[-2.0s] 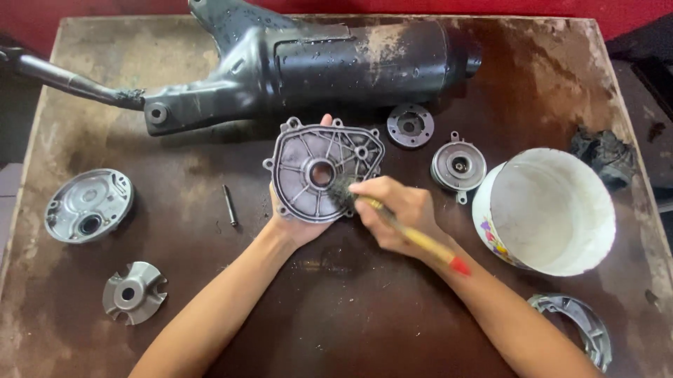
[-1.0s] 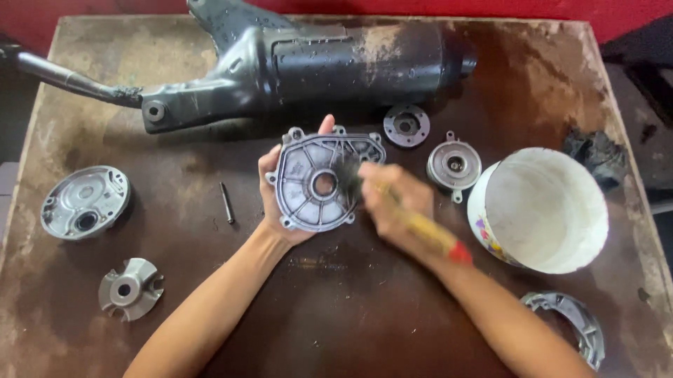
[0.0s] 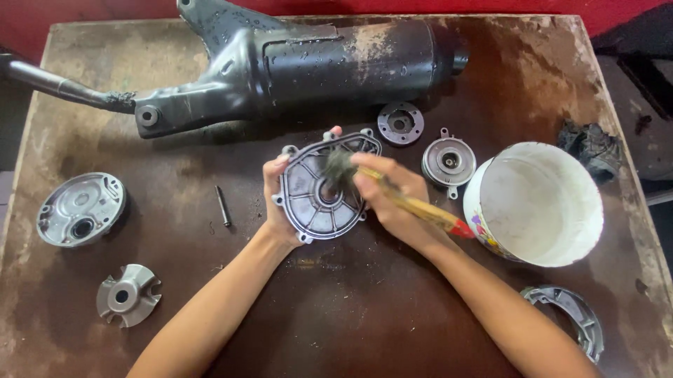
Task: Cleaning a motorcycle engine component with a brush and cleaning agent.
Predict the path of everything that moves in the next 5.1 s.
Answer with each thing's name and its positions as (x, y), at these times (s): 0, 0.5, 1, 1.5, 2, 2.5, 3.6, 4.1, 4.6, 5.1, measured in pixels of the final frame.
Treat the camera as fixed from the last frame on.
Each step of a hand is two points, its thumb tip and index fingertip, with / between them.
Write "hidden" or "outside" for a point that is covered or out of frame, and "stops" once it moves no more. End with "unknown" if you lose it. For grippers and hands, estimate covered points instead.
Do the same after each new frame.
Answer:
yellow paintbrush with red tip: (395, 195) (412, 201) (418, 188) (424, 187) (421, 186) (423, 185) (416, 199) (407, 202) (412, 194) (399, 207)
left hand: (287, 151)/(344, 128) (278, 155)/(335, 125) (279, 152)/(334, 129) (276, 152)/(335, 129) (269, 154)/(326, 129) stops
right hand: (360, 182)/(356, 163) (375, 178)/(367, 174) (381, 169)/(375, 167) (390, 161)/(386, 160) (391, 160)/(387, 157) (393, 156)/(390, 151) (373, 175)/(376, 170) (365, 186)/(363, 183) (374, 174)/(373, 170) (361, 188)/(363, 176)

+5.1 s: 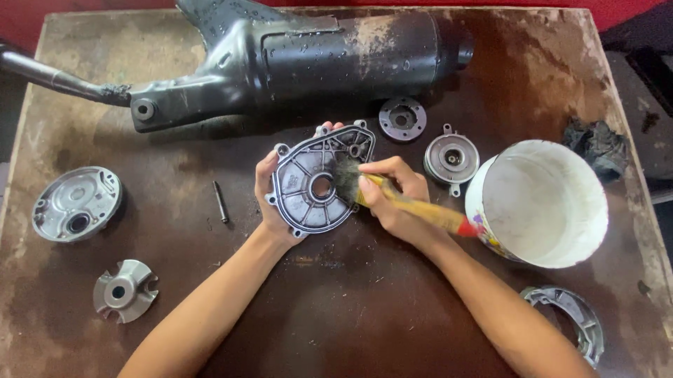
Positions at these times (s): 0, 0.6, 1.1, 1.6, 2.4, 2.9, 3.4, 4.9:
yellow paintbrush with red tip: (402, 203) (430, 182) (447, 200) (562, 174) (404, 183) (415, 182) (409, 200) (397, 198)
left hand: (273, 146)/(332, 123) (280, 147)/(337, 128) (264, 142)/(325, 126) (268, 143)/(331, 125) (275, 151)/(337, 127) (268, 147)/(327, 120) (263, 142)/(319, 119) (261, 138)/(314, 117)
right hand: (363, 183)/(366, 171) (398, 151)/(393, 148) (402, 185)/(400, 183) (525, 174)/(522, 174) (362, 162)/(358, 156) (380, 148)/(382, 143) (367, 184)/(365, 179) (358, 181)/(354, 170)

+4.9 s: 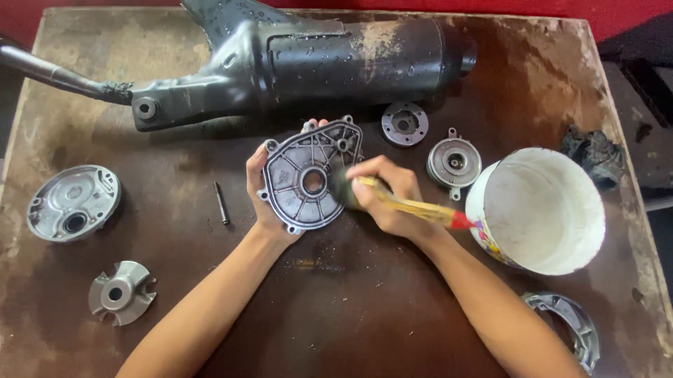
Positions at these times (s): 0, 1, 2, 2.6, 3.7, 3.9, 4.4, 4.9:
yellow paintbrush with red tip: (397, 204) (403, 200) (393, 200) (417, 184) (418, 173) (424, 170) (413, 177) (402, 193)
right hand: (359, 185)/(355, 174) (368, 175)/(368, 167) (354, 178)/(357, 167) (385, 159)/(383, 157) (394, 145)/(392, 141) (393, 144)/(393, 140) (381, 162)/(378, 161) (363, 179)/(363, 174)

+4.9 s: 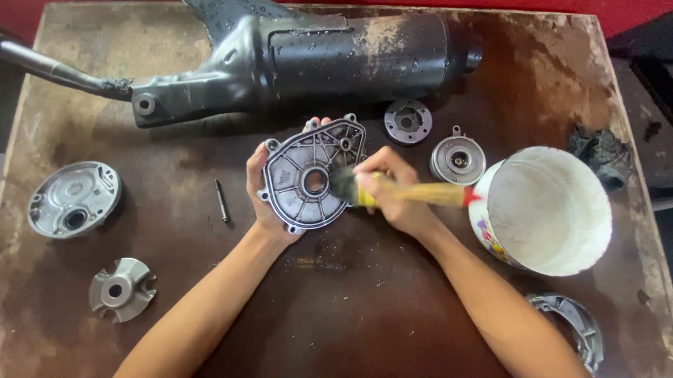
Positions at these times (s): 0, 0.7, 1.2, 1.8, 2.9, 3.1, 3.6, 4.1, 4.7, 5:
yellow paintbrush with red tip: (402, 192) (413, 180) (416, 176) (408, 191) (406, 189) (408, 193) (406, 192) (409, 185) (400, 201) (393, 194)
right hand: (363, 178)/(363, 173) (380, 154)/(386, 148) (389, 148)/(389, 140) (370, 171)/(371, 162) (368, 177)/(367, 170) (371, 170)/(373, 160) (371, 169)/(374, 156) (374, 163)/(376, 155) (356, 185)/(358, 180) (354, 176)/(355, 170)

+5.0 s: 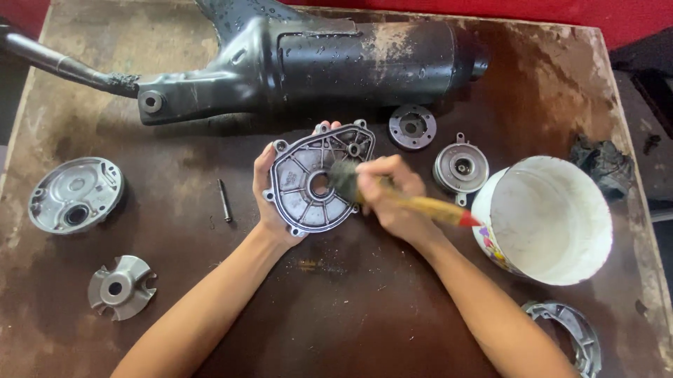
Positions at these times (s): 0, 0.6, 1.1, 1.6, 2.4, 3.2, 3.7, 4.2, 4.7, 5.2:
yellow paintbrush with red tip: (401, 200) (428, 169) (415, 193) (416, 188) (414, 187) (415, 194) (411, 188) (420, 186) (418, 185) (413, 181)
left hand: (270, 140)/(329, 124) (282, 148)/(343, 132) (266, 141)/(326, 122) (264, 143)/(321, 124) (262, 142)/(322, 122) (267, 143)/(323, 126) (266, 142)/(323, 123) stops
right hand: (362, 180)/(364, 174) (409, 139)/(405, 133) (381, 166)/(380, 159) (382, 166)/(383, 160) (378, 165)/(380, 159) (377, 175)/(379, 171) (374, 169)/(372, 156) (382, 163)/(387, 155) (386, 165)/(392, 156) (383, 159)/(386, 155)

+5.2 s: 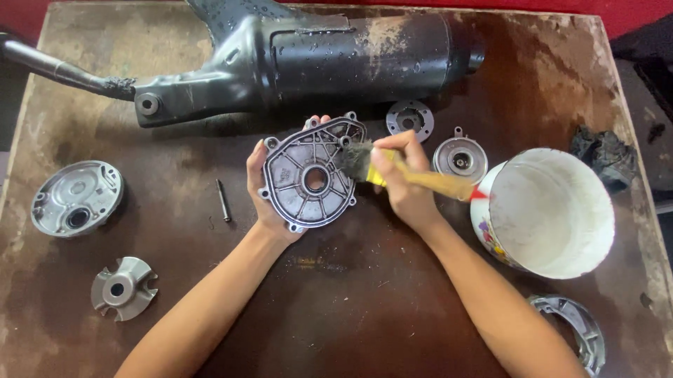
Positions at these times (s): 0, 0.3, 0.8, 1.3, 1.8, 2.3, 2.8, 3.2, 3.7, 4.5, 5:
yellow paintbrush with red tip: (408, 176) (407, 186) (411, 177) (415, 172) (424, 172) (411, 178) (406, 182) (413, 181) (417, 173) stops
right hand: (377, 155)/(381, 151) (370, 166)/(373, 160) (380, 154)/(381, 150) (386, 152)/(384, 149) (391, 147)/(391, 144) (379, 156)/(377, 157) (368, 173)/(366, 173) (380, 158)/(384, 155) (388, 152)/(385, 151) (386, 150)/(380, 147) (388, 152)/(384, 154)

